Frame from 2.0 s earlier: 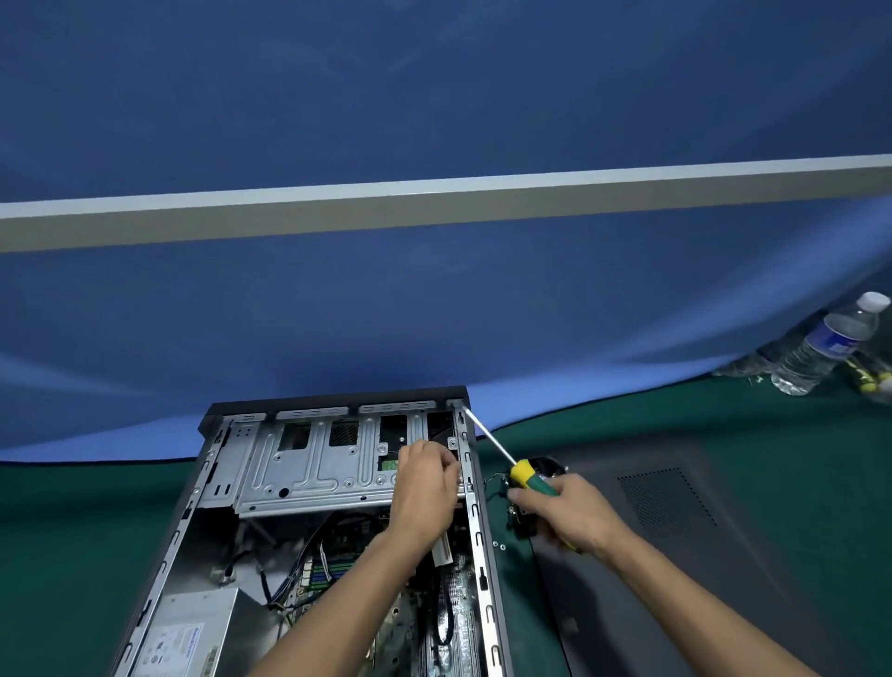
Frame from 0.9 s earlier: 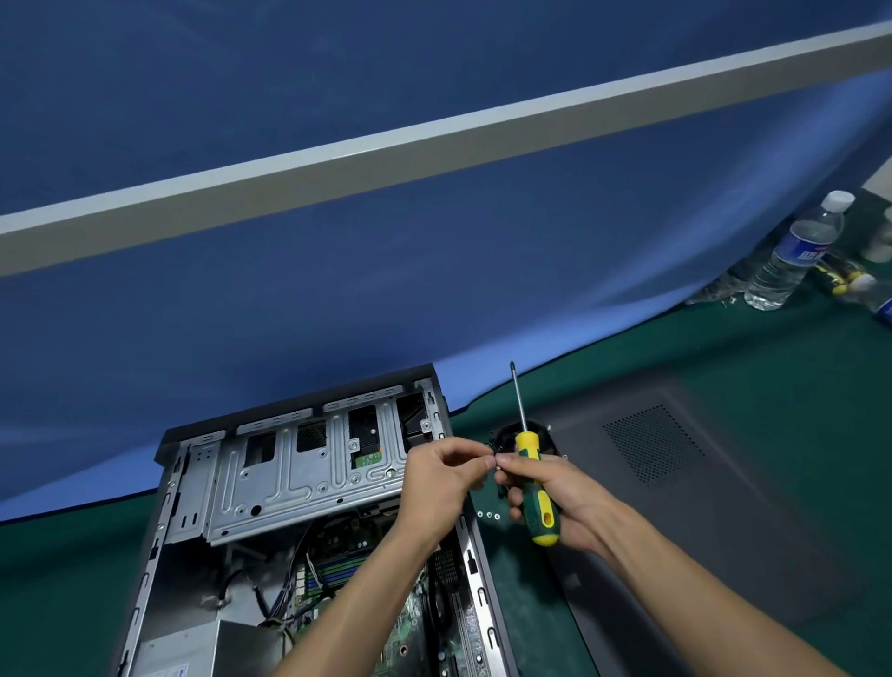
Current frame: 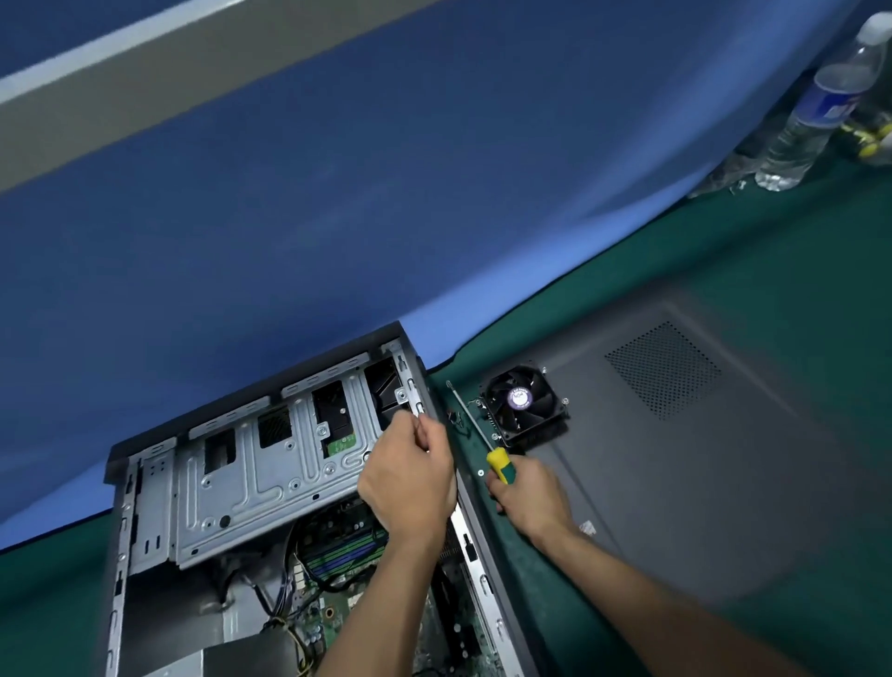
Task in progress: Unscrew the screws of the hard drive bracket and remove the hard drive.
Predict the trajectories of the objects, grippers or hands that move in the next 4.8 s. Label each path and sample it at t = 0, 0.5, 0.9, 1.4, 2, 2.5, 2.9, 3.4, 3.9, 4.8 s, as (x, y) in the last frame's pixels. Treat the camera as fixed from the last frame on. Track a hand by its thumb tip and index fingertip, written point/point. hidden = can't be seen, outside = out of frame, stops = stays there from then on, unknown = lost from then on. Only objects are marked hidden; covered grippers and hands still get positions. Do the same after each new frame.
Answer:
green and yellow screwdriver: (500, 462) (493, 461) (504, 448) (405, 402) (295, 393) (289, 393) (288, 390) (257, 393) (246, 406) (239, 412)
left hand: (417, 421)/(422, 453) (410, 415)/(418, 448) (417, 401)/(402, 391) (360, 416)/(350, 400) (315, 439)/(301, 417) (317, 442)/(308, 413) (314, 441)/(293, 404) (316, 442)/(296, 406) (316, 442)/(301, 407) (312, 447)/(304, 407)
right hand: (486, 471)/(494, 486) (478, 464)/(488, 476) (498, 458)/(507, 462) (430, 378)/(447, 360) (287, 342)/(307, 341) (280, 341)/(297, 341) (270, 333)/(293, 328) (213, 351)/(232, 329) (215, 366)/(219, 343) (198, 380)/(201, 354)

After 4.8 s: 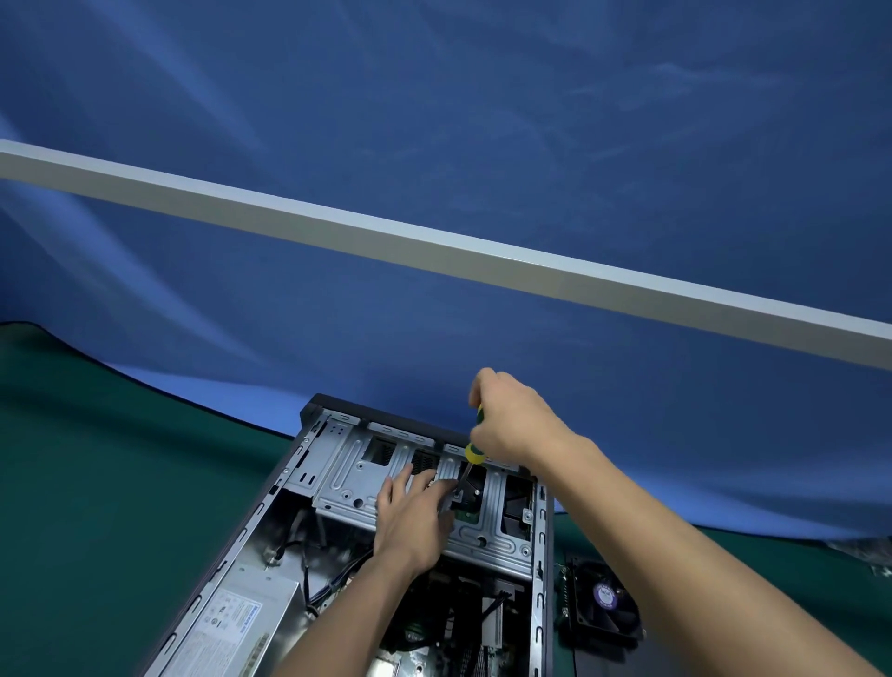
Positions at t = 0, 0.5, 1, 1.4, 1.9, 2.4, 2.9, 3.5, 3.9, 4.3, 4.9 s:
green and yellow screwdriver: (475, 452) (470, 458) (476, 458) (480, 460) (485, 459) (493, 455) (517, 464) (533, 514) (525, 541) (564, 550) (627, 615)
left hand: (447, 502)/(458, 469) (447, 499)/(457, 470) (446, 502)/(458, 469) (448, 502)/(457, 471) (449, 502)/(456, 468) (459, 504)/(459, 473) (461, 484)/(456, 477) (455, 484)/(442, 475) (451, 484)/(444, 485) (444, 502)/(449, 503) (563, 592)/(572, 611)
right hand: (473, 417)/(479, 403) (462, 416)/(472, 402) (477, 411)/(488, 402) (477, 420)/(491, 397) (494, 406)/(502, 400) (502, 404)/(504, 397) (548, 428)/(540, 432) (558, 522)/(566, 512) (536, 565)/(538, 547) (541, 554)/(560, 575) (568, 591)/(577, 600)

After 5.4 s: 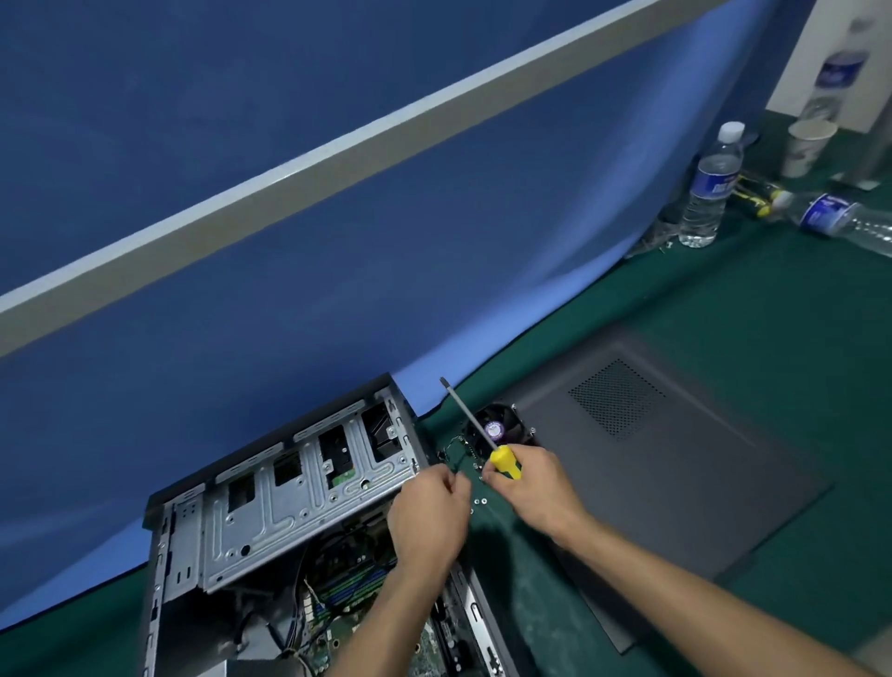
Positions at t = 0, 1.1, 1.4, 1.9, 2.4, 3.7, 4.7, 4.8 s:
green and yellow screwdriver: (503, 459) (481, 490) (503, 512) (504, 519) (479, 571) stops
hard drive with blue and white label: (340, 470) (340, 470) (340, 470) (340, 470) (340, 470) (374, 512) stops
black SATA cable with white tag: hidden hidden hidden hidden hidden (418, 597) (406, 582) (405, 582)
left hand: (454, 465)/(448, 501) (447, 471)/(447, 492) (445, 471)/(447, 495) (444, 470)/(445, 497) (394, 498)/(402, 521) (400, 512)/(407, 525) (376, 527)/(386, 534) (365, 528)/(377, 536)
right hand: (483, 469)/(489, 475) (481, 499)/(488, 502) (504, 514)/(516, 520) (504, 517)/(522, 507) (421, 451)/(428, 442) (400, 463)/(425, 447) (403, 466)/(420, 433) (405, 474)/(411, 440)

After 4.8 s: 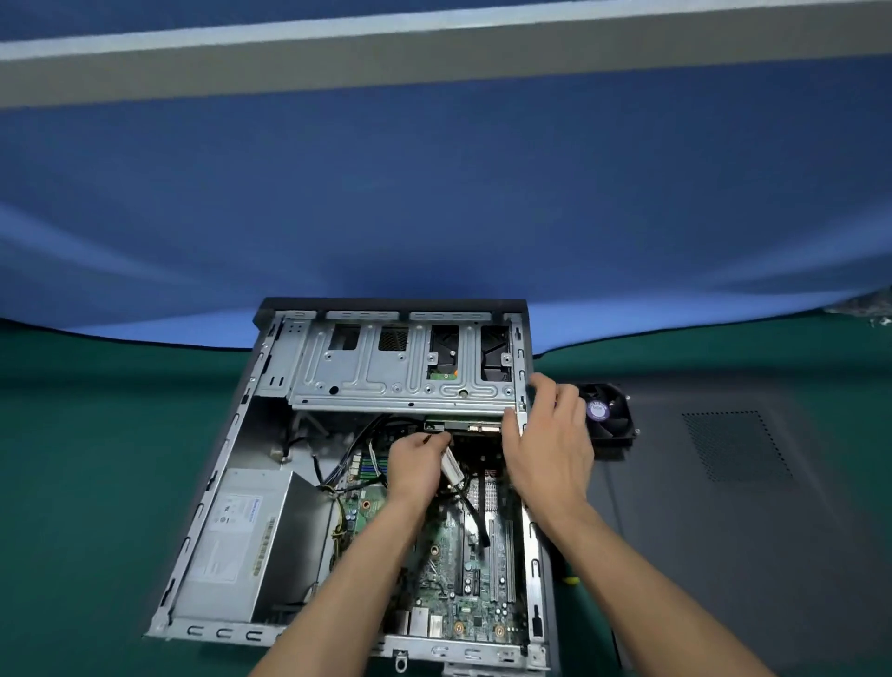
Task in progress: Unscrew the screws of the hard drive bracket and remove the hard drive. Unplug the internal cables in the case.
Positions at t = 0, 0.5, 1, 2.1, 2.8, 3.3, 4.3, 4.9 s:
hard drive with blue and white label: (463, 426) (469, 426) (482, 422) (435, 475) (457, 414) (558, 406) (620, 506) (631, 499)
black SATA cable with white tag: (466, 500) (434, 468) (402, 469) hidden hidden hidden hidden hidden
left hand: (444, 432)/(451, 445) (420, 429)/(413, 464) (366, 442)/(374, 460) (384, 456)/(399, 474) (441, 431)/(428, 438) (535, 361)/(556, 404) (541, 456)/(546, 476) (547, 456)/(551, 480)
right hand: (510, 408)/(530, 380) (446, 424)/(451, 464) (463, 452)/(473, 434) (396, 491)/(401, 508) (444, 363)/(457, 419) (516, 469)/(559, 335) (654, 556)/(627, 478) (644, 481)/(632, 468)

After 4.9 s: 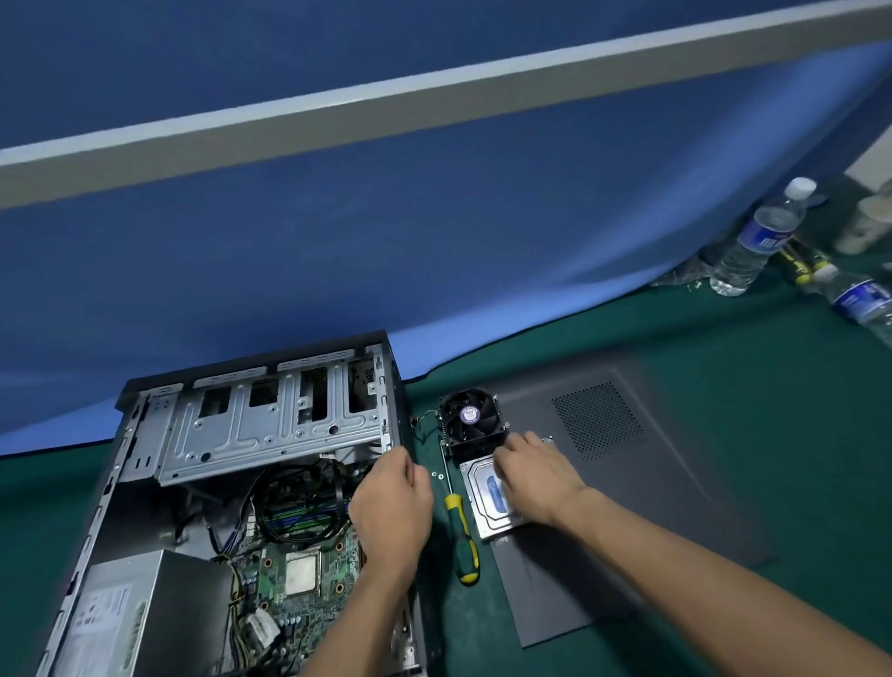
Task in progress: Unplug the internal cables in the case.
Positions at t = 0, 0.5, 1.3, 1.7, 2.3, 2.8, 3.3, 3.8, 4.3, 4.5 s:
black SATA cable with white tag: hidden (311, 474) (322, 486) (318, 480) (328, 491) (326, 527) (313, 501) (296, 486) (311, 476) (318, 472)
left hand: (409, 468)/(406, 489) (354, 490)/(355, 474) (370, 479)/(371, 484) (376, 469)/(374, 482) (389, 472)/(381, 485) (382, 467)/(383, 485) (362, 488)/(368, 494) (374, 470)/(364, 480) (335, 478)/(355, 460) (332, 480)/(323, 491)
right hand: (504, 468)/(497, 459) (398, 440)/(401, 446) (401, 433)/(413, 453) (400, 433)/(409, 457) (406, 428)/(414, 453) (405, 428)/(413, 455) (406, 429)/(411, 456) (405, 429)/(411, 454) (404, 428)/(415, 454) (405, 429)/(419, 452)

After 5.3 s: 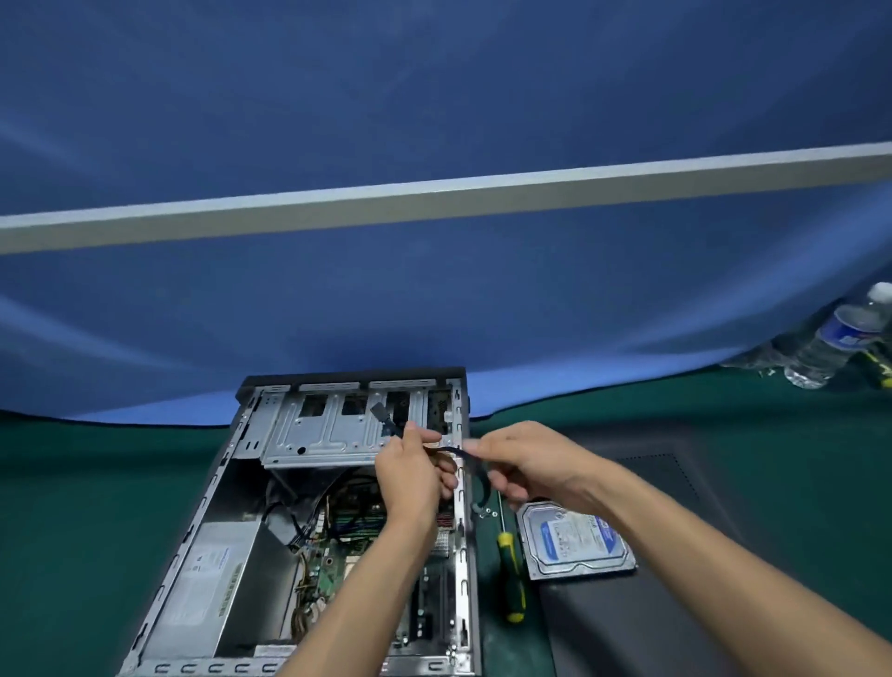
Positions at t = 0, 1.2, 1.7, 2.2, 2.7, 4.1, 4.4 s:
black SATA cable with white tag: (456, 452) (563, 509) (535, 516) stops
left hand: (409, 423)/(437, 439) (496, 490)/(490, 507) (453, 491)/(449, 517) (357, 494)/(357, 503) (378, 495)/(378, 503) (399, 488)/(396, 484) (402, 497)/(406, 491)
right hand: (453, 443)/(472, 476) (543, 529)/(550, 538) (486, 489)/(493, 497) (446, 467)/(474, 478) (443, 466)/(475, 478) stops

